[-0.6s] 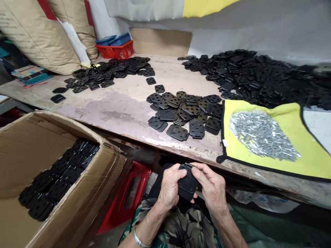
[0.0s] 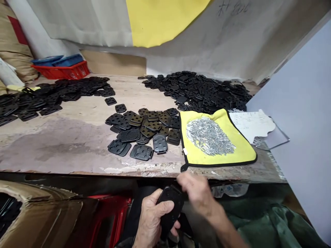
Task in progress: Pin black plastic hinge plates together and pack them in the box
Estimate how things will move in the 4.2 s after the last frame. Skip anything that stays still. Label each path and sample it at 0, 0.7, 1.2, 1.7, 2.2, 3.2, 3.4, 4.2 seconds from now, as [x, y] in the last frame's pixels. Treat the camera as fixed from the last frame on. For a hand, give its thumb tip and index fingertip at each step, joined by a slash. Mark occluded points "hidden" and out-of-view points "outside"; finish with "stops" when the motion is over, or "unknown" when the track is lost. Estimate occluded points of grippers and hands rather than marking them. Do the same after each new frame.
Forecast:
black plastic hinge plate pair: [170, 207] [159, 187] [153, 203] [146, 198] [142, 194] [161, 211] [163, 203] [147, 202]
small metal pin: hidden hidden [175, 182] [152, 187] [148, 185] hidden hidden hidden
left hand: [174, 201]/[171, 203] [164, 192]/[163, 188] [153, 209]/[157, 211] [142, 204]/[150, 204] [138, 199]/[143, 202] [166, 208]/[163, 203] [170, 194]/[165, 191] [150, 193]/[147, 187]
right hand: [183, 174]/[180, 184] [216, 141]/[216, 144] [171, 182]/[172, 180] [150, 183]/[151, 184] [146, 179]/[146, 184] [167, 197]/[155, 194] [207, 144]/[207, 140] [196, 149]/[199, 153]

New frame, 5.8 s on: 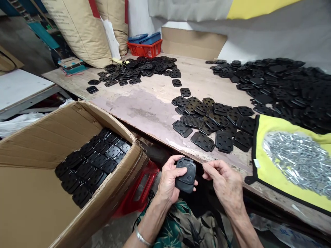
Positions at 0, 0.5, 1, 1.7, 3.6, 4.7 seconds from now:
black plastic hinge plate pair: [186, 175] [187, 177] [188, 181] [184, 186] [78, 169] hidden
left hand: [188, 168]/[182, 158] [189, 171]/[185, 160] [189, 177]/[186, 162] [187, 188]/[186, 170] outside [133, 183]/[136, 174]
right hand: [203, 163]/[205, 169] [205, 167]/[206, 173] [202, 173]/[204, 170] [199, 183]/[203, 172] [73, 162]/[78, 158] [137, 148]/[135, 150]

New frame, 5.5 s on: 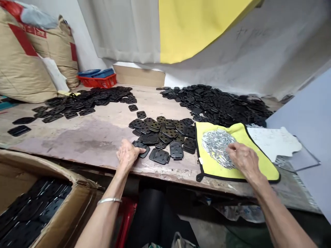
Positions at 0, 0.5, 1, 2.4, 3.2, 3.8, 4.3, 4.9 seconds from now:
black plastic hinge plate pair: [141, 149] [131, 141] [151, 152] [170, 175] [175, 191] [192, 191] [177, 199] [166, 193]
small metal pin: hidden hidden [220, 146] [172, 169] hidden hidden hidden hidden
left hand: [144, 149]/[132, 144] [127, 137]/[124, 137] [145, 146]/[155, 145] [164, 186]/[169, 185] [179, 198]/[183, 195] [178, 170]/[206, 189] [168, 175]/[186, 191] [158, 172]/[173, 184]

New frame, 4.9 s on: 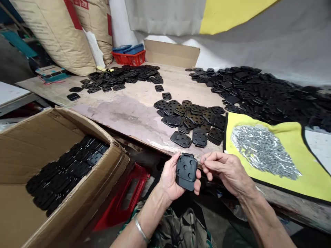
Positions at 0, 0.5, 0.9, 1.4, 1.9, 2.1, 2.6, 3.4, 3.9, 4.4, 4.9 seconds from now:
black plastic hinge plate pair: [186, 172] [176, 167] [172, 167] [171, 171] [140, 168] [110, 169] [24, 170] [84, 160] hidden hidden hidden
small metal pin: [201, 163] [184, 157] [180, 154] hidden hidden hidden hidden hidden hidden hidden hidden
left hand: [181, 152]/[197, 166] [171, 149]/[184, 161] [167, 149]/[183, 163] [166, 154]/[182, 164] [126, 157]/[144, 153] [82, 166]/[105, 155] outside outside outside [158, 149]/[160, 147] [182, 140]/[177, 135]
right hand: [204, 162]/[208, 166] [183, 158]/[188, 159] [178, 155]/[184, 152] [179, 160]/[187, 160] [149, 168]/[154, 164] [109, 168]/[128, 159] [30, 166]/[39, 159] [73, 166]/[80, 164] [44, 162]/[52, 160] unknown

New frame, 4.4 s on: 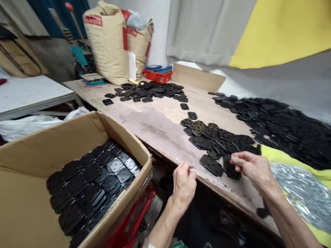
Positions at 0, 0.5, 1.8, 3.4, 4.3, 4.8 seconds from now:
black plastic hinge plate pair: [211, 165] [212, 166] [223, 170] [230, 200] [256, 223] [236, 214]
left hand: [193, 173]/[196, 170] [215, 167]/[208, 160] [222, 180]/[221, 170] [229, 211]/[236, 192] [238, 188]/[287, 230] [224, 185]/[257, 213]

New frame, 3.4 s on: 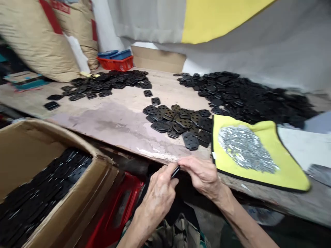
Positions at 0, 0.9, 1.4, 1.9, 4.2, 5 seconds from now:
black plastic hinge plate pair: [175, 172] [199, 184] [182, 183] [180, 184] [170, 184] [116, 213]
small metal pin: hidden hidden hidden [224, 162] [181, 170] hidden
left hand: [175, 181]/[183, 163] [182, 160]/[211, 181] [173, 160]/[192, 176] [171, 161]/[189, 175] [164, 165]/[173, 175] [124, 183]/[136, 180]
right hand: [186, 165]/[177, 168] [266, 155]/[267, 158] unknown

